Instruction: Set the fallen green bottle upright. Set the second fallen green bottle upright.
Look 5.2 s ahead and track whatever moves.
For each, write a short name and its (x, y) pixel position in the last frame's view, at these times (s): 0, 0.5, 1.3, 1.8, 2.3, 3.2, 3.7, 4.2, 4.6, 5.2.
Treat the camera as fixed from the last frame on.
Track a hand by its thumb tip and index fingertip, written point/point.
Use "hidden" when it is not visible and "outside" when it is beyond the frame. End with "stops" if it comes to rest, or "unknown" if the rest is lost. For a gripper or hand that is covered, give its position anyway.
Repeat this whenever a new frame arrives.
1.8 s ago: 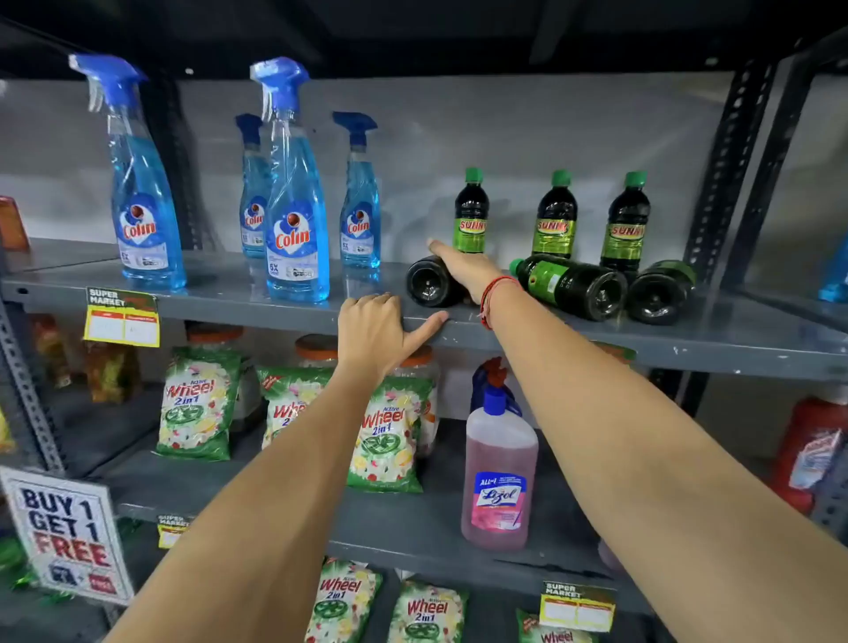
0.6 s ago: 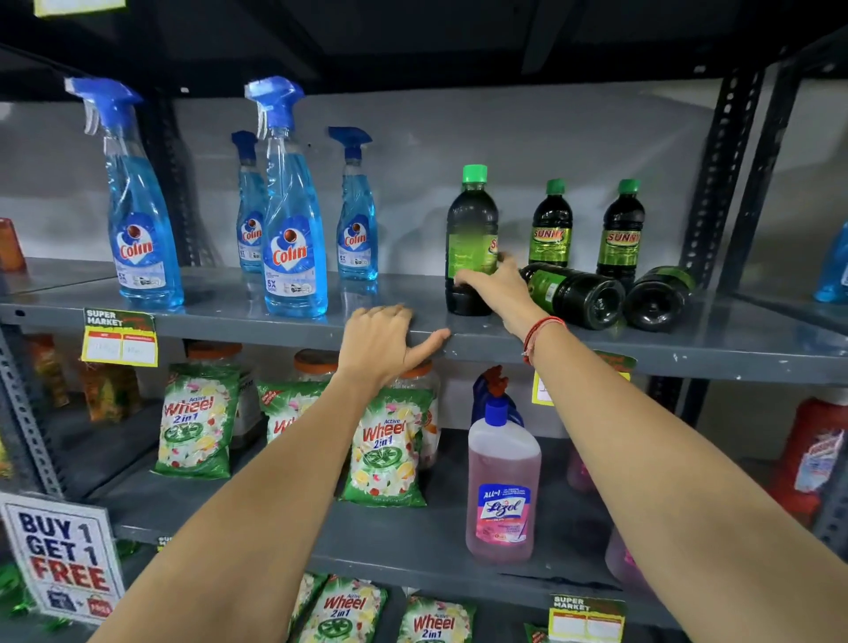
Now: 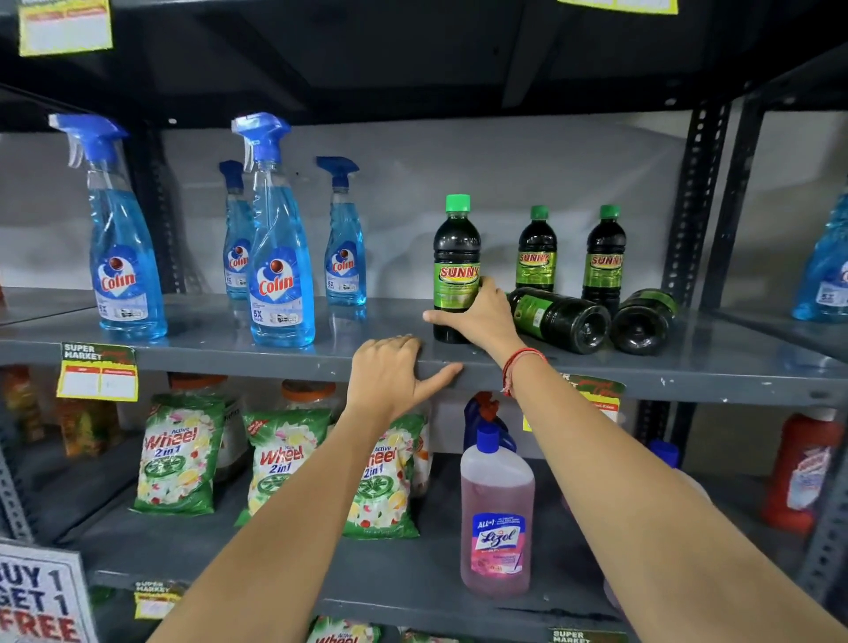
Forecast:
dark green Sunny bottle: (559, 320) (559, 320) (559, 320) (541, 316) (568, 303) (574, 278) stops
left hand: (456, 360)/(412, 362) (456, 358)/(411, 360) (457, 364)/(409, 369) (517, 330)/(489, 291) (559, 343)/(523, 375) (559, 345)/(522, 361) (558, 346)/(521, 363) (557, 344)/(523, 367) (556, 344)/(523, 364) (537, 342)/(525, 374)
right hand: (419, 316)/(469, 289) (419, 311)/(461, 290) (421, 321)/(462, 297) (514, 297)/(554, 269) (535, 297)/(561, 301) (538, 260)/(571, 231) (559, 257)/(564, 254) (561, 259)/(568, 254) (545, 255)/(563, 252) (547, 261)/(564, 253)

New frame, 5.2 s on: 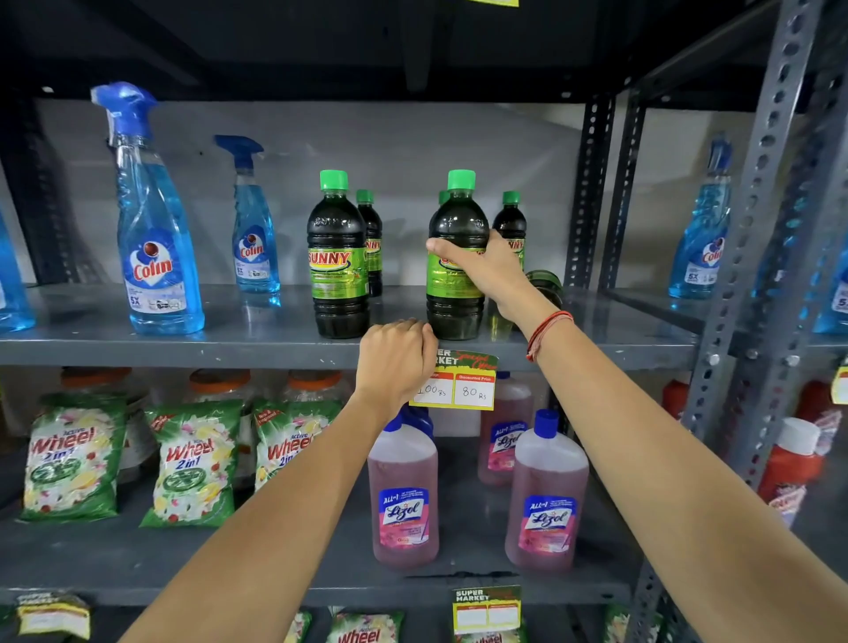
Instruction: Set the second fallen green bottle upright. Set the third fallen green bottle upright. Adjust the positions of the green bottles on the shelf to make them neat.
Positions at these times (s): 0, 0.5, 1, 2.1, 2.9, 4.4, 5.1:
dark green Sunny bottle: (543, 288) (543, 288) (550, 303) (546, 259) (547, 259) (554, 262) (556, 263)
left hand: (421, 321)/(414, 352) (425, 318)/(421, 318) (539, 337)/(512, 349) (545, 338)/(512, 343) (544, 339)/(513, 343) (562, 331)/(534, 305) (556, 331)/(530, 298)
right hand: (427, 243)/(450, 236) (510, 219)/(544, 232) (522, 273)/(535, 292) (517, 290)/(549, 268) (509, 292)/(539, 277) (565, 305)/(556, 289) (569, 292)/(580, 274)

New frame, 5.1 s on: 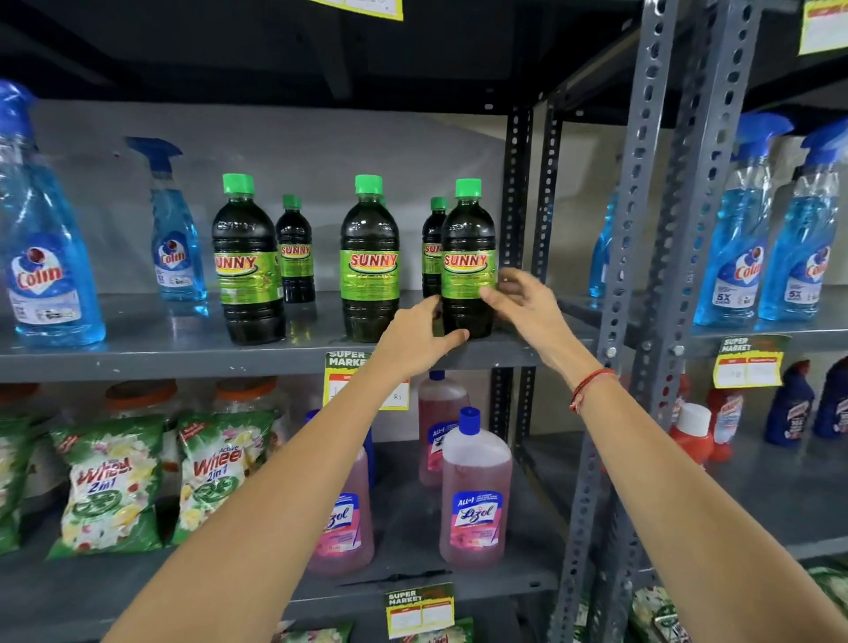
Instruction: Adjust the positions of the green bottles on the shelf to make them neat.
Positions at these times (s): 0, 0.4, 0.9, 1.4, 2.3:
left hand: (467, 330)/(445, 300) (360, 315)/(331, 276) (369, 332)/(350, 276) (308, 319)/(299, 286) (263, 337)/(250, 302)
right hand: (479, 293)/(493, 276) (377, 291)/(410, 258) (357, 307)/(396, 267) (357, 293)/(370, 270) (233, 302)/(270, 281)

